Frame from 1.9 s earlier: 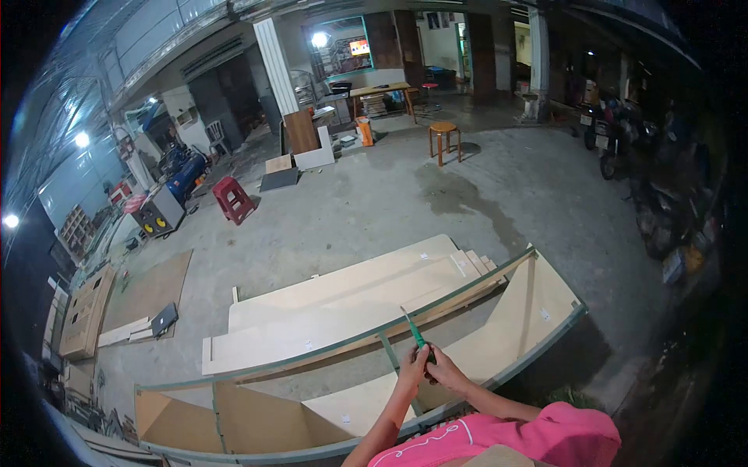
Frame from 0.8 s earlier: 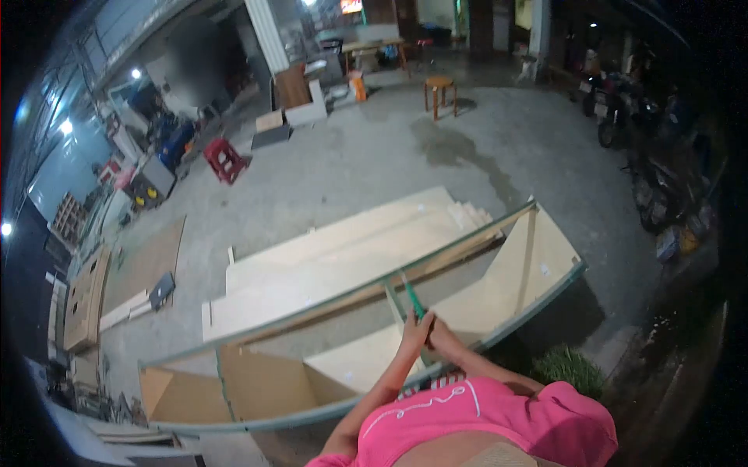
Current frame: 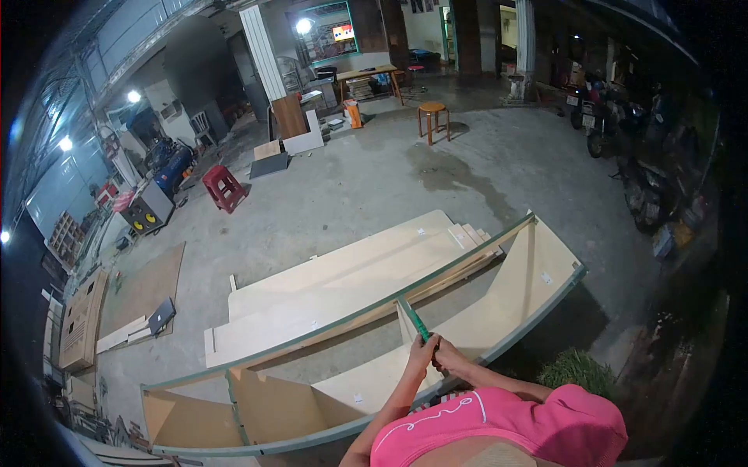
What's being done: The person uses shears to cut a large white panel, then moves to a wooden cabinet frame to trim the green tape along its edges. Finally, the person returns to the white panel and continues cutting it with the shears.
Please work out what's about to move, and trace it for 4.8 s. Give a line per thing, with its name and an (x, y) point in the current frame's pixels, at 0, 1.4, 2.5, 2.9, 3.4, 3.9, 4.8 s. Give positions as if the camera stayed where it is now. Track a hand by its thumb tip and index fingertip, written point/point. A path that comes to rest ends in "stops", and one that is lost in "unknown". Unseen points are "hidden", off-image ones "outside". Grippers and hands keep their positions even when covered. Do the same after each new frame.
green-handled cutting tool with thin metal tip: (421, 327) (451, 421) outside outside outside (236, 456) (222, 410)
left hand: (436, 335)/(435, 336) (458, 434)/(453, 436) outside outside outside (239, 466)/(251, 464) (222, 413)/(231, 420)
right hand: (430, 352)/(424, 343) (449, 447)/(459, 430) outside outside outside outside/(247, 464) (225, 426)/(229, 418)

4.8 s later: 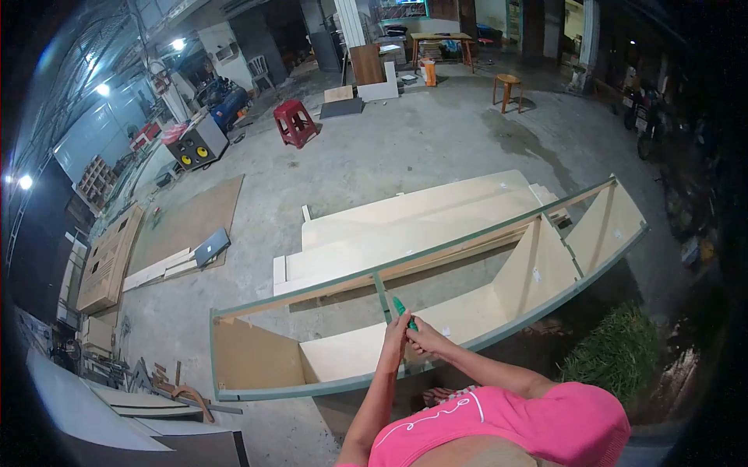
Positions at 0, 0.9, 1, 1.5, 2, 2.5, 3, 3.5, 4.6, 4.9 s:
green-handled cutting tool with thin metal tip: (402, 311) (303, 325) (273, 333) (215, 336) (212, 333) (209, 341) (233, 387) (231, 421) (227, 434) (198, 417)
left hand: (406, 312)/(413, 322) (310, 334)/(315, 332) (280, 339)/(286, 340) (218, 335)/(226, 337) (216, 333)/(224, 335) (214, 343)/(222, 343) (238, 393)/(245, 388) (238, 428)/(243, 423) (235, 446)/(234, 438) (202, 433)/(200, 419)
right hand: (407, 331)/(405, 322) (315, 353)/(314, 342) (284, 357)/(284, 347) (219, 349)/(222, 337) (217, 347)/(218, 336) (213, 357)/(216, 345) (241, 408)/(243, 391) (241, 439)/(240, 425) (237, 457)/(242, 444) (208, 442)/(210, 428)

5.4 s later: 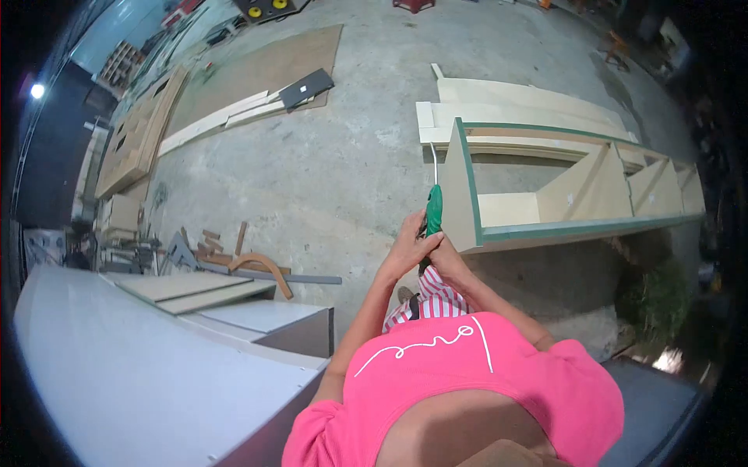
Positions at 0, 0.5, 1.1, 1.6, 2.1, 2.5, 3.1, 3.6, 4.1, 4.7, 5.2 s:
green-handled cutting tool with thin metal tip: (435, 210) (443, 165) (441, 142) (440, 128) (442, 138) (442, 148) (419, 117) (404, 99) (421, 76) (433, 33) (450, 38)
left hand: (439, 236)/(427, 210) (416, 200)/(413, 173) (408, 168)/(419, 138) (404, 146)/(426, 128) (398, 149)/(429, 136) (395, 151)/(431, 141) (379, 127)/(410, 112) (370, 109)/(396, 98) (392, 82)/(415, 75) (415, 37)/(431, 40) (444, 36)/(449, 47)
right hand: (415, 246)/(411, 243) (422, 172)/(426, 170) (419, 137)/(420, 141) (416, 123)/(414, 125) (419, 127)/(419, 128) (417, 137)/(420, 136) (397, 117)/(399, 116) (381, 96)/(388, 96) (402, 72)/(408, 73) (420, 36)/(427, 40) (432, 45)/(443, 48)

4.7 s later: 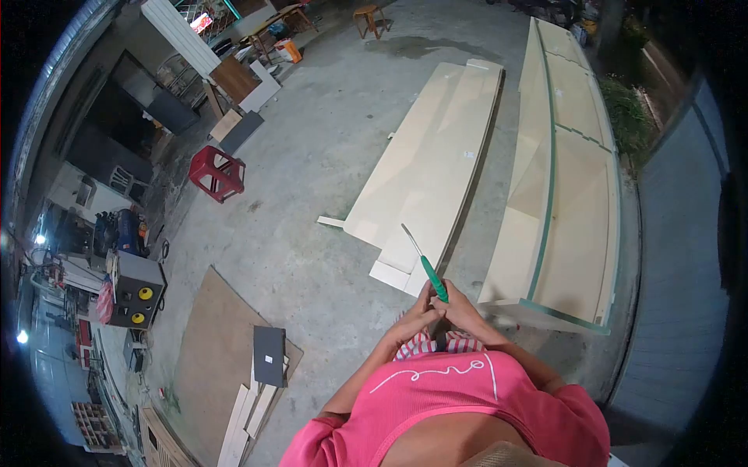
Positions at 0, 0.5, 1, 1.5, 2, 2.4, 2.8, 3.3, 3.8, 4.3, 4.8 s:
green-handled cutting tool with thin metal tip: (432, 276) (457, 261) (487, 227) (497, 176) (538, 144) (535, 138) (542, 121) (538, 124) (523, 134) (481, 203) (409, 233)
left hand: (444, 312)/(432, 279) (476, 280)/(466, 271) (499, 247)/(485, 237) (511, 186)/(501, 189) (545, 148)/(538, 152) (540, 143)/(541, 153) (545, 132)/(542, 138) (540, 133)/(539, 141) (529, 147)/(526, 152) (487, 219)/(484, 220) (410, 254)/(411, 247)
right hand: (436, 300)/(437, 289) (453, 290)/(457, 276) (477, 258)/(484, 240) (493, 205)/(498, 195) (533, 164)/(532, 160) (526, 156)/(526, 159) (537, 129)/(533, 132) (532, 134)/(528, 137) (520, 148)/(516, 151) (470, 233)/(474, 223) (394, 268)/(399, 262)

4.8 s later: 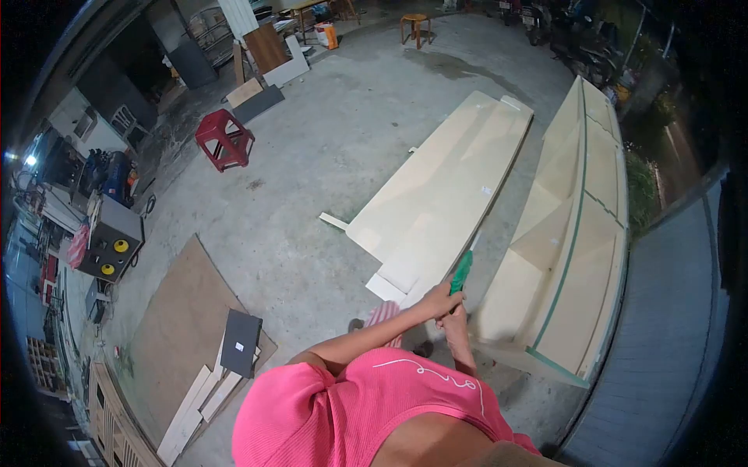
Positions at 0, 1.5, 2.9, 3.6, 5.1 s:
green-handled cutting tool with thin metal tip: (460, 273) (232, 129) (312, 50) (380, 30) (468, 14)
left hand: (460, 294)/(457, 286) (222, 134)/(226, 123) (303, 56)/(311, 56) (367, 35)/(377, 32) (459, 15)/(465, 15)
right hand: (438, 304)/(443, 298) (225, 146)/(235, 139) (302, 49)/(306, 52) (372, 31)/(375, 34) (460, 10)/(463, 12)

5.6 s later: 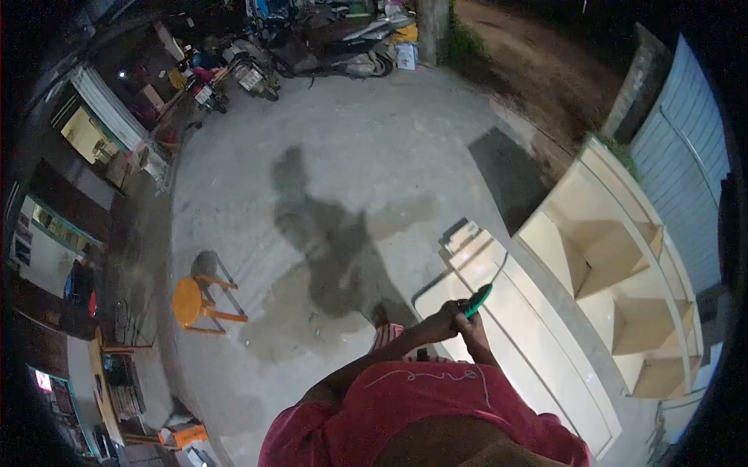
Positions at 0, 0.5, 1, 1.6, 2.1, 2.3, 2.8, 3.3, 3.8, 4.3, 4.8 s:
green-handled cutting tool with thin metal tip: (478, 299) (414, 196) (436, 136) (491, 112) (512, 102) (526, 113) (559, 136) (566, 133) (571, 144) (583, 141) (590, 122)
left hand: (463, 329)/(471, 307) (398, 219)/(408, 201) (421, 152)/(428, 141) (470, 125)/(484, 124) (496, 101)/(508, 105) (509, 112)/(520, 118) (545, 126)/(554, 136) (553, 120)/(561, 133) (559, 132)/(562, 144) (571, 133)/(579, 142) (579, 114)/(587, 124)
right hand: (454, 313)/(454, 304) (389, 200)/(392, 202) (418, 133)/(422, 137) (477, 95)/(478, 103) (504, 89)/(504, 97) (520, 99)/(518, 105) (556, 122)/(554, 132) (566, 120)/(561, 126) (572, 137)/(568, 143) (584, 135)/(581, 139) (589, 115)/(586, 120)

